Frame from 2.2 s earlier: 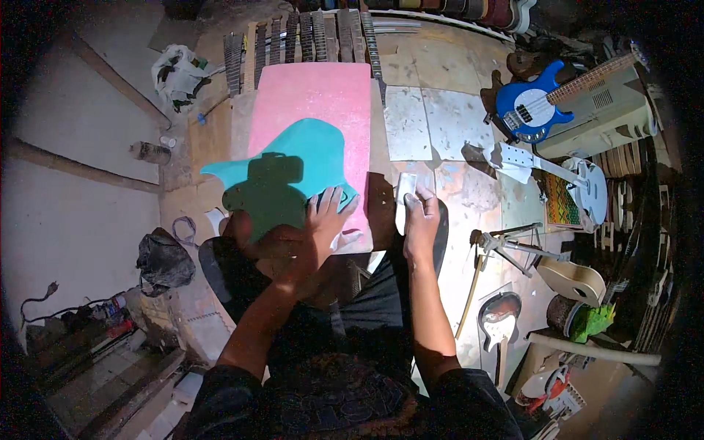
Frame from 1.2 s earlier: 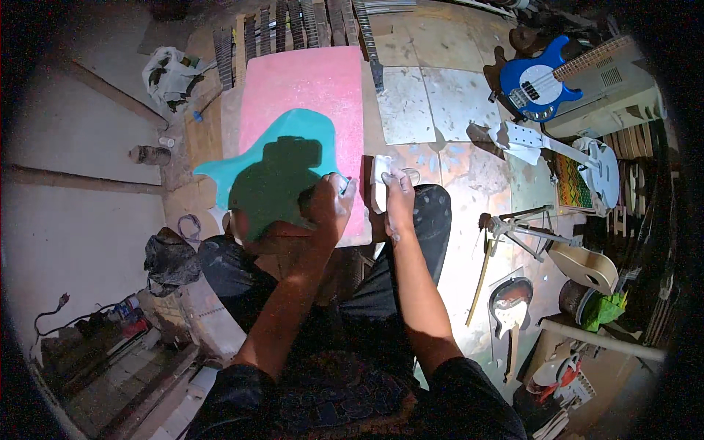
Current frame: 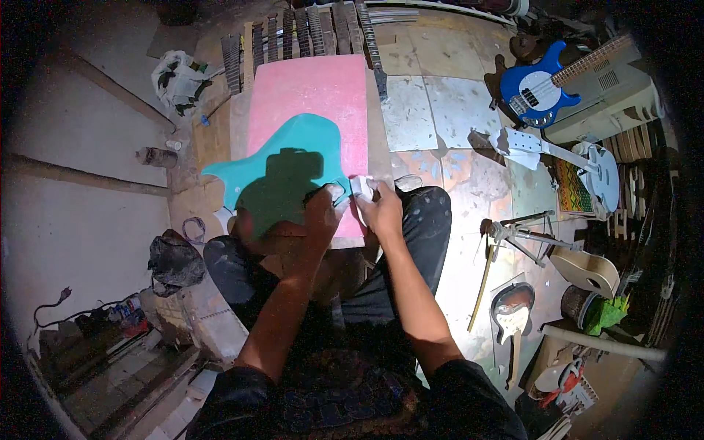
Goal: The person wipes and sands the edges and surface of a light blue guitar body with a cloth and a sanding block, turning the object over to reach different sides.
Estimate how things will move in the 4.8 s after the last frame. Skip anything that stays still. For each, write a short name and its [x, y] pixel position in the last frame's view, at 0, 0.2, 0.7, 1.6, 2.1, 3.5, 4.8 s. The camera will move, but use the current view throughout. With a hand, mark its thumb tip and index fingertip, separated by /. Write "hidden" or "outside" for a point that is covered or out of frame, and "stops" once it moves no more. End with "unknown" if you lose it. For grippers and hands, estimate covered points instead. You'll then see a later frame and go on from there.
white sanding block: [362, 194] [375, 193] [386, 185] [382, 186] [387, 185] [393, 185] [320, 158]
left hand: [347, 200]/[338, 192] [349, 198]/[339, 185] [353, 178]/[329, 149] [360, 187]/[333, 155] [355, 195]/[338, 164] [345, 244]/[342, 215] [260, 181]/[240, 167]
right hand: [360, 196]/[370, 184] [379, 191]/[383, 185] [391, 181]/[388, 176] [392, 179]/[387, 175] [395, 179]/[392, 176] [395, 178]/[393, 174] [321, 165]/[320, 156]

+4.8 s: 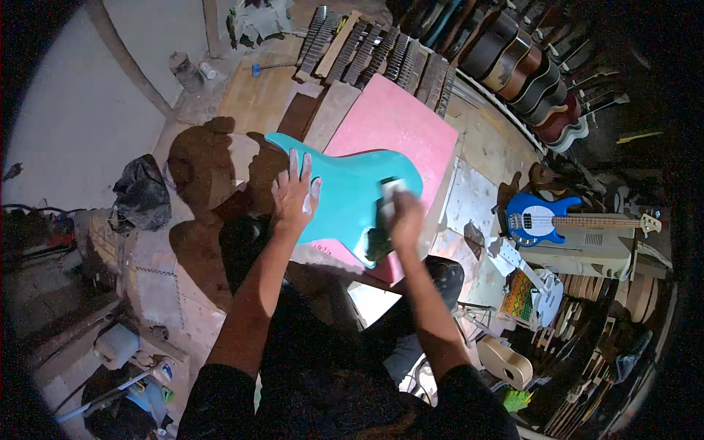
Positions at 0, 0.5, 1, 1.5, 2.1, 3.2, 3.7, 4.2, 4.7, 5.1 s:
white sanding block: [392, 200] [391, 201] [366, 217] [339, 231] [316, 243] [408, 194] [410, 195] [408, 195] [408, 182] [333, 223]
right hand: [389, 206]/[392, 198] [387, 206]/[390, 202] [364, 227]/[369, 216] [335, 243]/[339, 227] [315, 253]/[317, 235] [395, 200]/[404, 189] [400, 200]/[408, 188] [398, 202]/[406, 190] [400, 188]/[408, 177] [339, 232]/[342, 215]

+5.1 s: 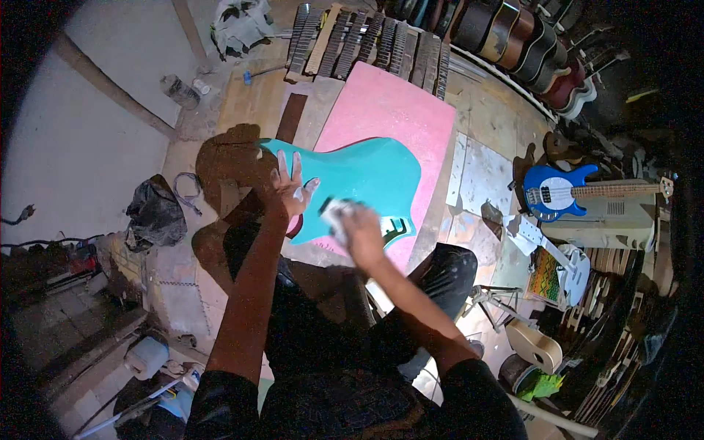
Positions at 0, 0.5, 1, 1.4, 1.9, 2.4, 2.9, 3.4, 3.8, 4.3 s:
white sanding block: [337, 219] [388, 208] [370, 216] [358, 243] [348, 236] [390, 207] [346, 220] [336, 216] [425, 181] [432, 215]
left hand: [317, 182]/[294, 153] [318, 181]/[295, 152] [316, 179]/[293, 149] [319, 180]/[295, 151] [318, 179]/[295, 150] [323, 180]/[299, 152] [317, 178]/[296, 151] [323, 180]/[300, 152] [331, 187]/[312, 158] [377, 225]/[359, 192]
right hand: [343, 227]/[344, 211] [389, 218]/[393, 201] [368, 227]/[371, 212] [357, 252]/[358, 236] [351, 246]/[351, 232] [392, 214]/[396, 199] [350, 228]/[353, 214] [345, 221]/[347, 209] [424, 181]/[435, 171] [428, 216]/[440, 208]

